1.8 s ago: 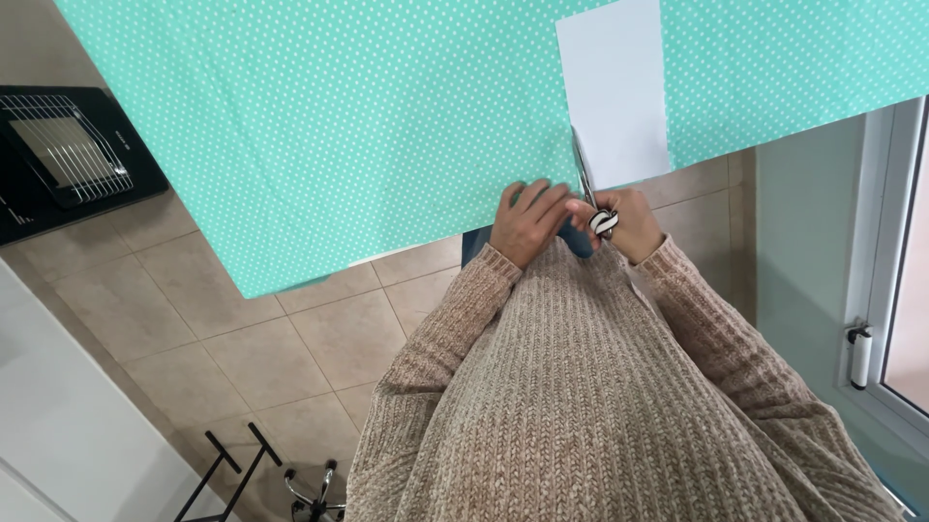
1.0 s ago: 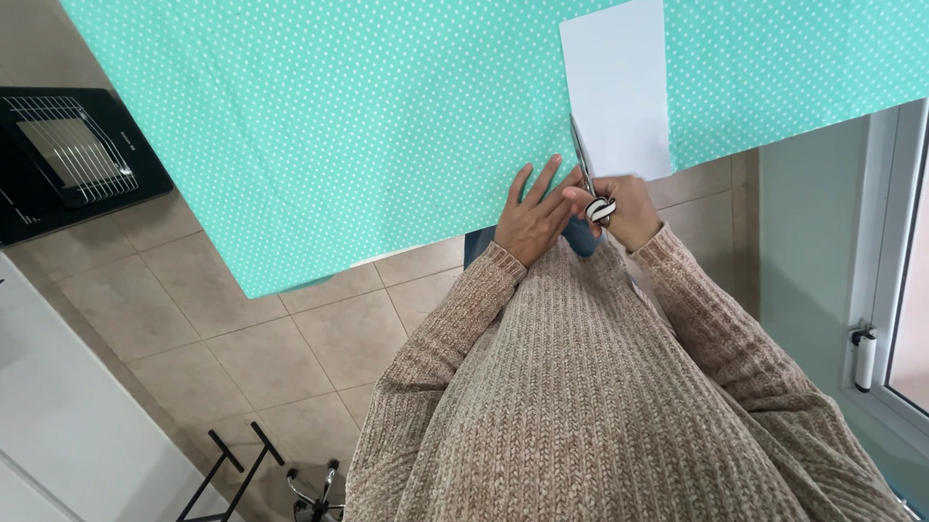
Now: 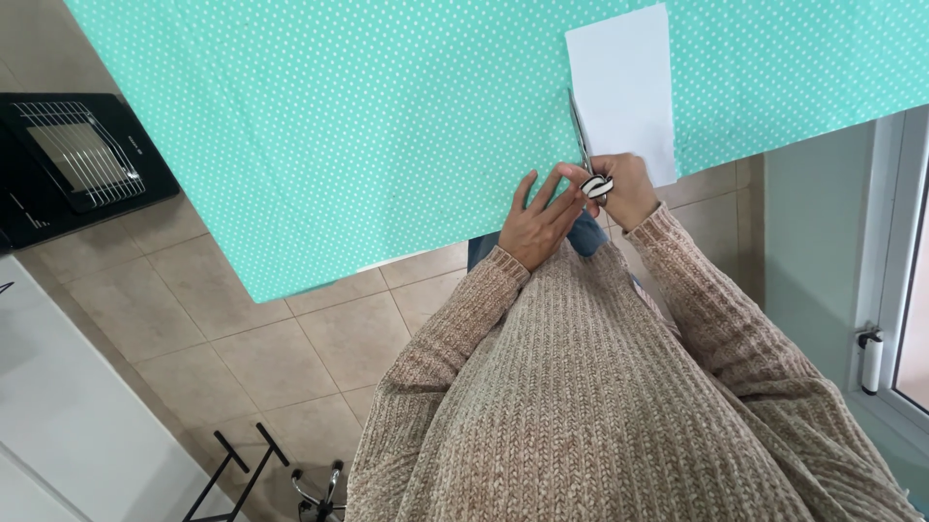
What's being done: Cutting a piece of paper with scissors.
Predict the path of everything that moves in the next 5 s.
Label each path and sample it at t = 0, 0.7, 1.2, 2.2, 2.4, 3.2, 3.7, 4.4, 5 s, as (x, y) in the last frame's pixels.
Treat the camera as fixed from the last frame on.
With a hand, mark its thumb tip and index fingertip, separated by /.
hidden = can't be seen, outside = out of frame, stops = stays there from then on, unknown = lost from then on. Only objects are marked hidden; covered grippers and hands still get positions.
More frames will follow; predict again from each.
scissors with black-and-white handles: (586, 155) (583, 134) (583, 119) (589, 115) (668, 147) (742, 175) (668, 180) (632, 165) (633, 189)
white rectangular sheet of paper: (624, 104) (624, 104) (624, 104) (624, 104) (624, 104) (624, 104) (563, 169) (545, 115) (538, 120)
left hand: (579, 207)/(583, 192) (583, 210)/(594, 188) (583, 214)/(599, 187) (586, 214)/(601, 188) (583, 213)/(604, 187) (512, 187)/(511, 153) (535, 187)/(563, 171) (523, 149)/(495, 111) (519, 153)/(486, 117)
right hand: (563, 174)/(575, 197) (558, 154)/(568, 176) (561, 139)/(571, 161) (563, 137)/(576, 155) (634, 163)/(645, 161) (698, 182)/(726, 183) (610, 213)/(644, 196) (598, 181)/(621, 176) (604, 199)/(621, 193)

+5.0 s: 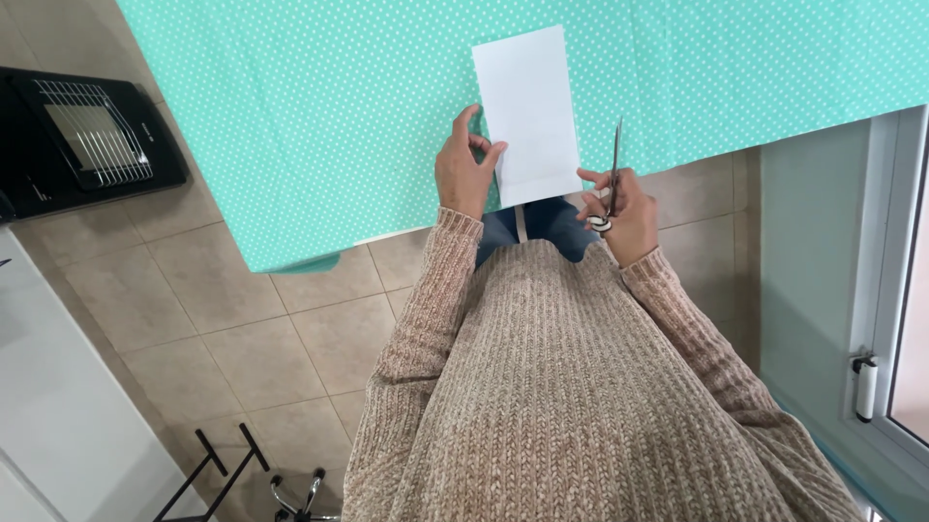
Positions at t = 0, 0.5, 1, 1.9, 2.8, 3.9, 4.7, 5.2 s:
scissors with black-and-white handles: (613, 186) (604, 176) (631, 168) (600, 165) (553, 248) (558, 248) (557, 235) (554, 219)
white rectangular sheet of paper: (527, 116) (529, 116) (531, 118) (534, 119) (570, 97) stops
left hand: (506, 146)/(476, 108) (506, 146)/(477, 108) (507, 146)/(476, 109) (508, 148)/(480, 111) (511, 199)/(508, 186) (532, 191)/(523, 189) (537, 191)/(533, 188) (536, 190)/(533, 186)
right hand: (585, 194)/(601, 189) (574, 186)/(593, 182) (601, 174)/(618, 172) (575, 177)/(590, 174) (543, 275)/(546, 262) (543, 271)/(543, 262) (540, 254)/(546, 253) (535, 234)/(539, 235)

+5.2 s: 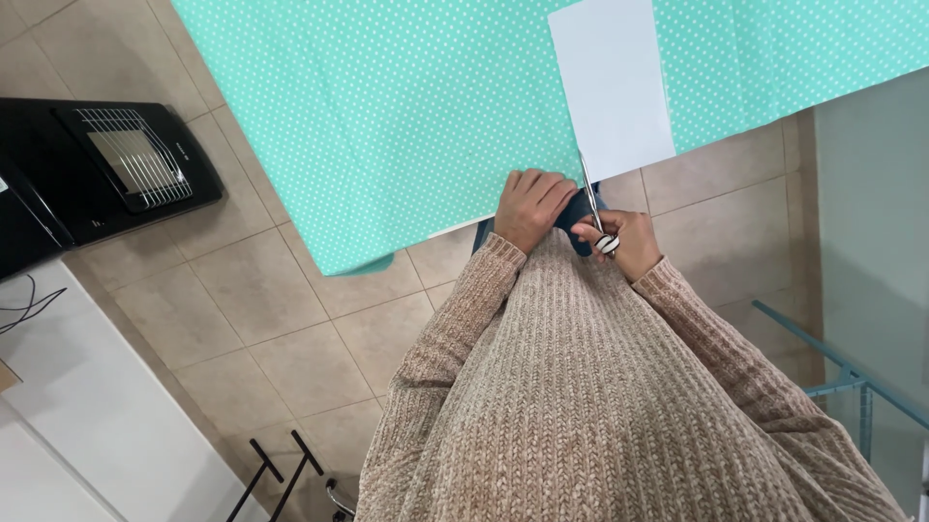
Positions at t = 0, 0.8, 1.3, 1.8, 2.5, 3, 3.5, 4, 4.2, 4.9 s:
scissors with black-and-white handles: (595, 212) (592, 199) (592, 186) (592, 175) (593, 164) (593, 154) (591, 141) (589, 130) (587, 126) (586, 104)
left hand: (577, 184)/(573, 180) (575, 188)/(575, 182) (575, 192)/(576, 183) (576, 189)/(572, 186) (566, 202)/(575, 192) stops
right hand: (577, 229)/(581, 230) (576, 222)/(581, 221) (571, 207)/(580, 218) (574, 192)/(582, 210) (570, 181)/(580, 203) (570, 171)/(581, 192) (569, 157)/(579, 178) (567, 147)/(576, 167) (566, 143)/(575, 164) (564, 123)/(575, 143)

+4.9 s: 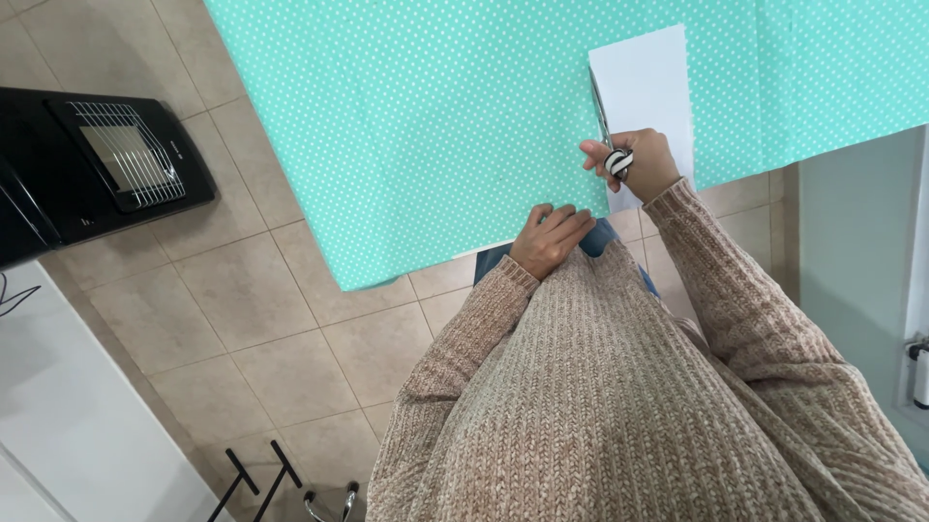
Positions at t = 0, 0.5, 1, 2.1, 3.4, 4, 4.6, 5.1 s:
scissors with black-and-white handles: (605, 130) (606, 120) (606, 118) (702, 174) (636, 186) (639, 186) (641, 186) (582, 262)
white rectangular sheet of paper: (644, 117) (644, 117) (644, 117) (605, 140) (584, 136) (589, 133) (593, 133) (645, 132)
left hand: (585, 226)/(597, 217) (587, 226)/(598, 220) (594, 223)/(599, 219) (565, 160)/(539, 130) (529, 153)/(514, 138) (546, 148)/(542, 118) (544, 149)/(539, 110) (535, 228)/(531, 217)
right hand: (584, 147)/(593, 167) (587, 138)/(593, 158) (586, 133)/(592, 155) (682, 182)/(671, 191) (606, 195)/(614, 174) (612, 195)/(618, 177) (609, 201)/(618, 181) (574, 288)/(578, 280)

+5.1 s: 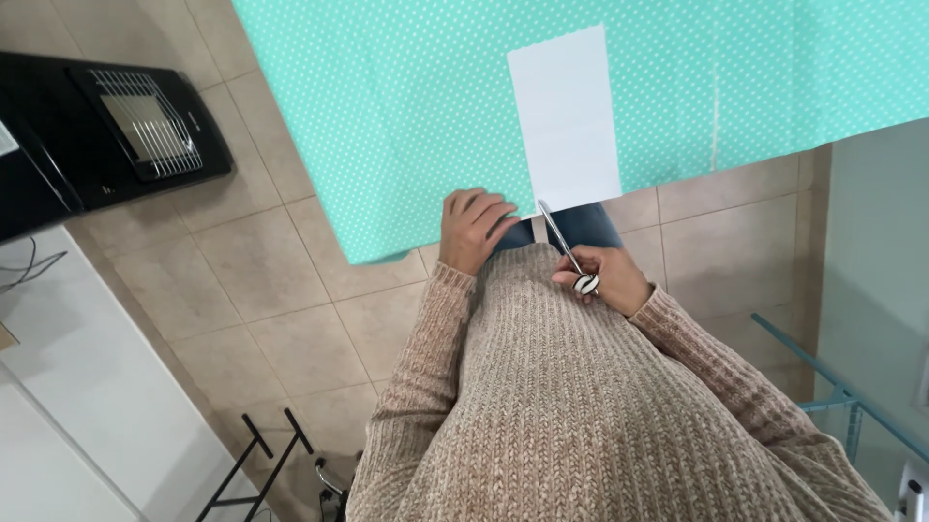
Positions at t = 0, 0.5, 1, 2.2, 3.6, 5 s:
scissors with black-and-white handles: (568, 252) (579, 256) (583, 253) (580, 230) (583, 203) (575, 170)
left hand: (521, 216)/(517, 206) (548, 206)/(542, 203) (569, 207)/(562, 201) (569, 209)/(565, 201) (561, 210)/(566, 206) (536, 200)/(538, 197)
right hand: (558, 279)/(563, 271) (565, 282)/(569, 273) (564, 273)/(570, 273) (560, 252)/(566, 255) (566, 218)/(572, 242) (555, 188)/(562, 208)

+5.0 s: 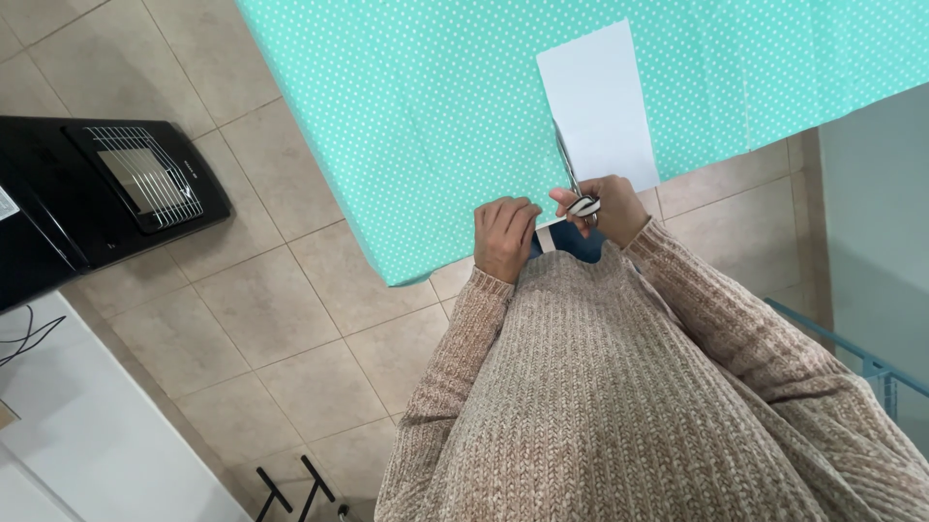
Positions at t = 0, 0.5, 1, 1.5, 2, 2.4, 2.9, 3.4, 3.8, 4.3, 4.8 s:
scissors with black-and-white handles: (572, 177) (569, 163) (565, 152) (564, 142) (563, 132) (561, 122) (558, 113) (564, 109) (577, 151) (706, 178) (700, 158)
white rectangular sheet of paper: (599, 117) (599, 117) (599, 117) (599, 117) (599, 117) (599, 117) (599, 117) (599, 117) (599, 117) (553, 136) (498, 137)
left hand: (538, 209)/(540, 206) (538, 211)/(541, 208) (540, 210)/(541, 206) (540, 209)/(542, 206) (541, 210)/(542, 207) (543, 212)/(543, 209) (543, 210)/(545, 208) (553, 212)/(554, 208) (545, 107)/(538, 85) (511, 98)/(483, 75) (480, 151)/(457, 131)
right hand: (555, 196)/(564, 214) (550, 184)/(560, 203) (548, 172)/(558, 191) (544, 163)/(556, 182) (544, 154)/(556, 172) (541, 144)/(553, 165) (535, 135)/(549, 156) (544, 133)/(556, 153) (563, 180)/(577, 195) (681, 187)/(677, 205) (671, 174)/(672, 185)

